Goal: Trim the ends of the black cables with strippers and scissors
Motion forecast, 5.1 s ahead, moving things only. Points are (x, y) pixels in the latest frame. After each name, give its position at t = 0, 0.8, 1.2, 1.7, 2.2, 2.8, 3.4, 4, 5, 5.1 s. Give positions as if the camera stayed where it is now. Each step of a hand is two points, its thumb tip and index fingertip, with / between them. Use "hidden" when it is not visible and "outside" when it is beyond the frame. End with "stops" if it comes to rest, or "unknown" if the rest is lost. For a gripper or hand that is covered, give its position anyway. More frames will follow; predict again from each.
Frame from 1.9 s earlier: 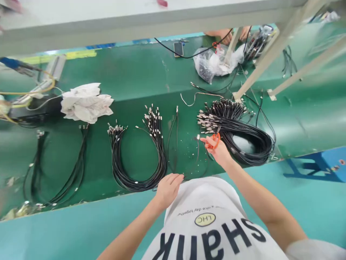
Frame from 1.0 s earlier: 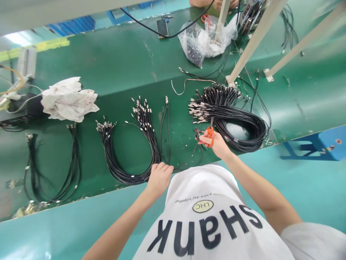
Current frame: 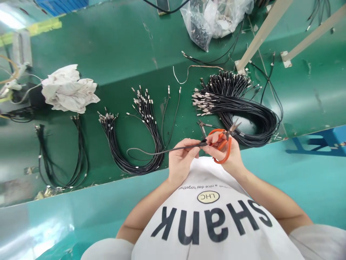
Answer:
orange-handled scissors: (222, 142) (220, 155) (219, 156) (218, 156) (219, 155) (222, 156) (226, 149) (223, 151) (223, 160) (223, 160)
single black cable: (159, 152) (161, 154) (163, 153) (164, 154) (166, 152) (167, 155) (168, 153) (164, 149) (167, 152) (167, 152)
left hand: (200, 149)/(199, 143) (201, 152)/(202, 151) (203, 155)/(202, 152) (207, 156)/(204, 154) (207, 157)/(205, 155) (206, 157)/(205, 155) (205, 158)/(204, 158) (201, 153)/(202, 152) (203, 157)/(203, 156) (202, 156)/(203, 156)
right hand: (205, 147)/(215, 144) (211, 165)/(222, 154) (212, 160)/(221, 153) (211, 159)/(218, 151) (217, 155)/(220, 154) (215, 161)/(222, 154) (213, 154)/(221, 152) (217, 156)/(222, 149) (218, 162)/(227, 157) (218, 163)/(229, 158)

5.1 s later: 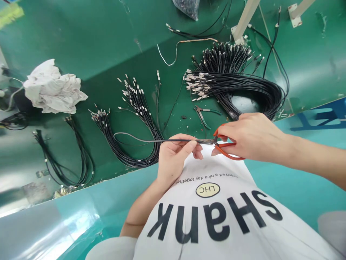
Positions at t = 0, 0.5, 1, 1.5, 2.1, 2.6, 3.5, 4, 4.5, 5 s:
orange-handled scissors: (221, 144) (222, 144) (221, 145) (220, 145) (220, 144) (222, 144) (230, 144) (229, 144) (227, 150) (233, 157)
right hand: (215, 147)/(228, 141) (216, 149)/(232, 143) (214, 150)/(226, 144) (213, 150)/(225, 144) (213, 150)/(221, 141) (215, 151)/(231, 147) (227, 146)/(241, 143) (227, 146)/(240, 143) (221, 154)/(240, 152) (219, 158)/(239, 172)

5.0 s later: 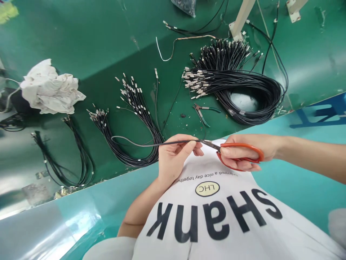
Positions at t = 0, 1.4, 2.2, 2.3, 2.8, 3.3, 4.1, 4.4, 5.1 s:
orange-handled scissors: (231, 152) (235, 160) (230, 160) (233, 159) (231, 161) (233, 149) (225, 149) (225, 150) (227, 155)
single black cable: (151, 145) (156, 149) (155, 151) (155, 152) (157, 153) (151, 153) (153, 148) (153, 147) (154, 150)
left hand: (196, 144)/(197, 140) (202, 152)/(207, 151) (201, 153)/(205, 150) (201, 153)/(205, 150) (204, 156)/(209, 153) (195, 148)/(199, 148) (196, 148)/(200, 145) (196, 149)/(200, 146) (197, 152)/(201, 148)
right hand: (218, 154)/(238, 168) (228, 153)/(246, 176) (228, 149)/(242, 171) (226, 152)/(240, 175) (232, 157)/(242, 173) (225, 159)/(239, 153) (217, 152)/(235, 149) (217, 155)/(235, 152) (220, 170)/(229, 167)

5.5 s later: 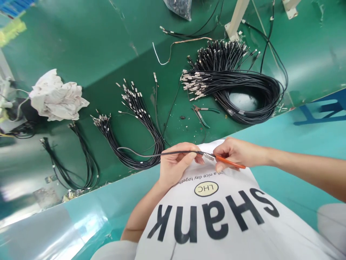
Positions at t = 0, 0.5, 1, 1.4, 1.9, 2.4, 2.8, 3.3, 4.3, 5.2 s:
orange-handled scissors: (223, 160) (219, 161) (227, 140) (216, 147) (216, 141) (216, 141) (216, 133) (204, 149) (211, 135) (212, 134)
single black cable: (155, 155) (160, 153) (158, 155) (155, 152) (154, 158) (156, 150) (158, 136) (151, 127) (159, 122) (158, 125)
left hand: (196, 154)/(199, 151) (200, 156)/(202, 153) (198, 153)/(200, 150) (197, 151)/(195, 146) (201, 152)/(199, 149) (204, 158)/(201, 154) (201, 150)/(196, 146) (196, 146)/(196, 145) (203, 145)/(198, 145) (203, 145)/(200, 146)
right hand: (215, 174)/(227, 168) (210, 170)/(223, 165) (211, 157)/(221, 151) (208, 148)/(212, 151) (210, 148)/(215, 148) (210, 156)/(214, 153) (206, 150)/(213, 141) (207, 143)/(205, 150) (202, 142)/(206, 139) (204, 143)/(207, 140)

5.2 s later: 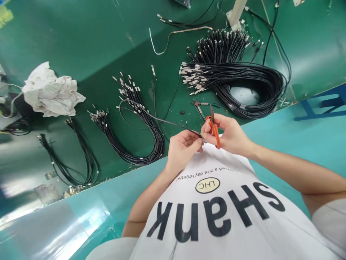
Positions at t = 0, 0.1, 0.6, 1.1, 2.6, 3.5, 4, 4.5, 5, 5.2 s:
orange-handled scissors: (214, 127) (215, 125) (216, 129) (209, 131) (215, 130) (208, 142) (205, 137) (216, 127) (215, 137) (215, 136)
single black cable: (158, 118) (158, 118) (161, 115) (165, 105) (174, 95) (165, 101) (168, 101) (172, 100) (160, 103) (160, 104)
left hand: (204, 139)/(202, 140) (205, 139)/(201, 141) (204, 138)/(200, 140) (201, 141)/(202, 140) (206, 150)/(203, 152) (203, 145)/(201, 145) (203, 144)/(200, 144) (201, 145)/(197, 146) (201, 144)/(195, 143) (203, 146)/(195, 145)
right hand: (205, 137)/(209, 134) (205, 137)/(209, 131) (203, 138)/(210, 134) (206, 139)/(207, 137) (207, 147)/(211, 136) (211, 142)/(206, 141) (207, 140)/(205, 138) (203, 142)/(211, 131) (210, 140)/(215, 133) (211, 138)/(217, 133)

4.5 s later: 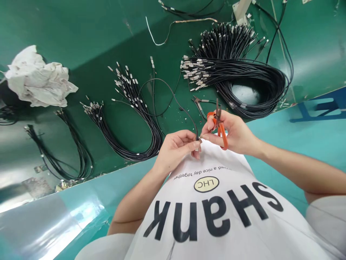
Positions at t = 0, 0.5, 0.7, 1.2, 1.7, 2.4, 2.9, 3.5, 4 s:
orange-handled scissors: (218, 125) (217, 136) (216, 134) (216, 136) (227, 135) (215, 141) (219, 136) stops
single black cable: (173, 94) (161, 97) (161, 97) (160, 99) (166, 97) (163, 101) (159, 104) (157, 108) (159, 110)
left hand: (203, 143)/(198, 144) (203, 143)/(196, 141) (205, 145)/(196, 143) (205, 144)/(194, 145) (205, 148)/(198, 149) (199, 133)/(197, 131) (194, 138)/(197, 136) (196, 139)/(196, 136) (202, 138)/(199, 139)
right hand: (204, 141)/(213, 129) (212, 139)/(217, 132) (212, 136)/(218, 131) (213, 136)/(218, 131) (214, 147)/(233, 144) (217, 136)/(216, 141) (212, 143)/(219, 132) (219, 134)/(223, 133) (212, 143)/(221, 140)

